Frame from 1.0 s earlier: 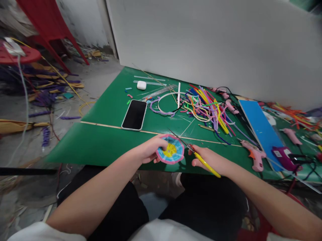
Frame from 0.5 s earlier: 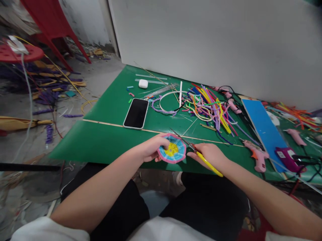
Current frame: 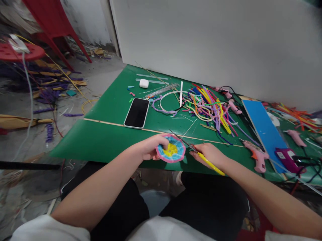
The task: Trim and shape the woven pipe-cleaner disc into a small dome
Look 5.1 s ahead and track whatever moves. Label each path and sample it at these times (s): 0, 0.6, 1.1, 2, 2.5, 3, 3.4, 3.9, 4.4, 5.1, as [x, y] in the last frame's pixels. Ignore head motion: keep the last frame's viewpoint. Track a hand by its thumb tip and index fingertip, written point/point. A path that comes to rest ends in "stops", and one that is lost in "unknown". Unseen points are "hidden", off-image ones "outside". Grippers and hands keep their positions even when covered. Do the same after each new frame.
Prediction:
woven pipe-cleaner disc (yellow, blue, pink): [171, 149] [169, 150] [171, 149] [173, 150] [176, 143] [183, 141] [185, 144] stops
scissors with red and yellow handles: [198, 153] [199, 153] [198, 152] [201, 150] [212, 140] [214, 142] stops
left hand: [167, 149]/[177, 144] [165, 148]/[174, 145] [167, 148]/[176, 144] [171, 149]/[179, 142] [177, 132]/[178, 135] [162, 123]/[163, 110] [148, 121]/[145, 111] [143, 122]/[138, 109] [141, 131]/[138, 113] [154, 137]/[154, 124]
right hand: [191, 152]/[199, 157] [191, 154]/[199, 159] [189, 153]/[197, 158] [193, 152]/[203, 157] [216, 144]/[217, 139] [186, 136]/[184, 139] [189, 139]/[188, 144] [190, 139]/[189, 144] [189, 140]/[187, 144] [189, 139]/[186, 143]

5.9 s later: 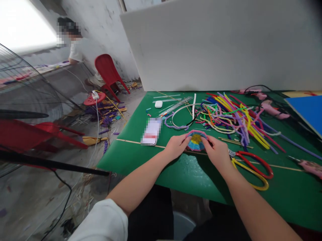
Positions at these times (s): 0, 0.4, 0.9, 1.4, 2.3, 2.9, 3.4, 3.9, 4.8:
woven pipe-cleaner disc (yellow, blue, pink): [196, 141] [195, 140] [198, 140] [199, 139] [196, 144] [195, 146] [192, 145] [195, 145] [194, 135]
left hand: [191, 138]/[193, 140] [189, 137]/[192, 132] [190, 134]/[196, 139] [190, 133]/[200, 140] [196, 141]/[196, 135] [192, 139]/[194, 133] [189, 136]/[190, 131] [192, 137]/[193, 136] [183, 130]/[192, 136]
right hand: [203, 139]/[201, 139] [202, 137]/[199, 139] [204, 135]/[201, 138] [206, 136]/[203, 140] [203, 137]/[199, 139] [200, 139]/[197, 140] [198, 139]/[196, 137] [201, 139]/[199, 144] [205, 142]/[199, 130]

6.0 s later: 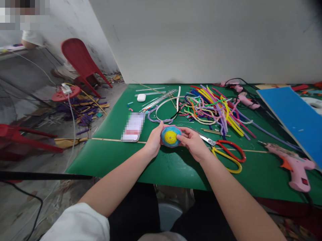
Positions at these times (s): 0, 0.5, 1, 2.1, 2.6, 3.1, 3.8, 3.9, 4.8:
woven pipe-cleaner disc (yellow, blue, pink): [171, 137] [170, 143] [174, 133] [170, 141] [167, 137] [169, 137] [163, 133] [159, 131] [170, 141]
left hand: [163, 121]/[172, 126] [159, 121]/[174, 123] [166, 124]/[175, 124] [170, 125]/[183, 128] [168, 126]/[185, 129] [163, 122]/[177, 126] [156, 118]/[169, 119] [151, 116]/[163, 116] [172, 150]/[173, 134]
right hand: [177, 136]/[175, 129] [176, 131]/[171, 132] [178, 132]/[174, 130] [162, 146]/[169, 126] [165, 142]/[167, 125] [180, 135]/[183, 120] [202, 124]/[202, 115] [217, 120]/[216, 113] [206, 123]/[202, 121]

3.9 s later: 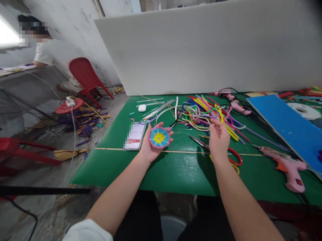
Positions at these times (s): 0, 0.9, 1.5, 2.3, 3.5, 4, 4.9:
woven pipe-cleaner disc (yellow, blue, pink): [159, 138] [170, 148] [169, 148] [168, 150] [168, 149] [170, 153] [173, 152]
left hand: [152, 125]/[163, 124] [172, 156]/[172, 141] [169, 162]/[168, 138] [151, 145]/[153, 135] [160, 152]/[163, 140] [159, 150]/[162, 140] [167, 152]/[164, 139]
right hand: [211, 126]/[210, 120] [202, 129]/[199, 128] [193, 133]/[190, 133] [179, 148]/[178, 150] [176, 160]/[173, 162] [178, 149]/[174, 143] [172, 161]/[173, 133]

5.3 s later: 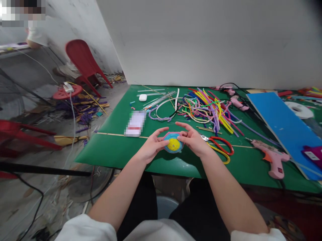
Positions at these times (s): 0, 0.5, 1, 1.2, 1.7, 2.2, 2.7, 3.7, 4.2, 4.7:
woven pipe-cleaner disc (yellow, blue, pink): [173, 143] [173, 143] [177, 134] [174, 132] [173, 128] [171, 134] [170, 136] [176, 128] [170, 131] [171, 134]
left hand: [170, 140]/[169, 128] [171, 142]/[169, 127] [169, 133]/[169, 127] [165, 130]/[168, 127] [167, 134]/[170, 130] [166, 135]/[170, 129] [162, 136]/[170, 130] [180, 138]/[183, 116] [172, 138]/[176, 120] [171, 125]/[172, 118]
right hand: [178, 137]/[176, 123] [178, 138]/[175, 126] [185, 127]/[180, 125] [184, 127]/[180, 126] [177, 131]/[174, 129] [177, 132]/[173, 134] [177, 139]/[173, 126] [188, 124]/[186, 118] [215, 113]/[212, 111] [226, 118]/[224, 118]

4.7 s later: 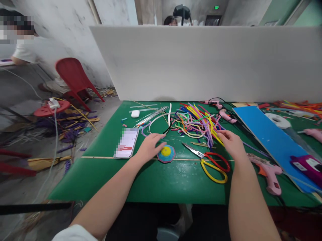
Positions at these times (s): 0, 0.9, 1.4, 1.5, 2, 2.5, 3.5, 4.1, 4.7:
pale green pipe cleaner: hidden hidden hidden hidden hidden hidden [193, 135] [191, 133] [223, 121]
left hand: [165, 144]/[166, 136] [159, 136]/[159, 136] [159, 137]/[161, 135] [158, 137]/[161, 135] [164, 143]/[168, 138] [165, 148]/[167, 144] [164, 142]/[166, 136] [163, 141]/[166, 137] [158, 137]/[161, 134]
right hand: [219, 134]/[216, 133] [207, 138]/[208, 138] [203, 138]/[205, 139] [202, 139]/[204, 140] [179, 144]/[179, 145] [174, 147]/[174, 148] [212, 130]/[213, 128] [197, 131]/[195, 131] [218, 127]/[219, 126]

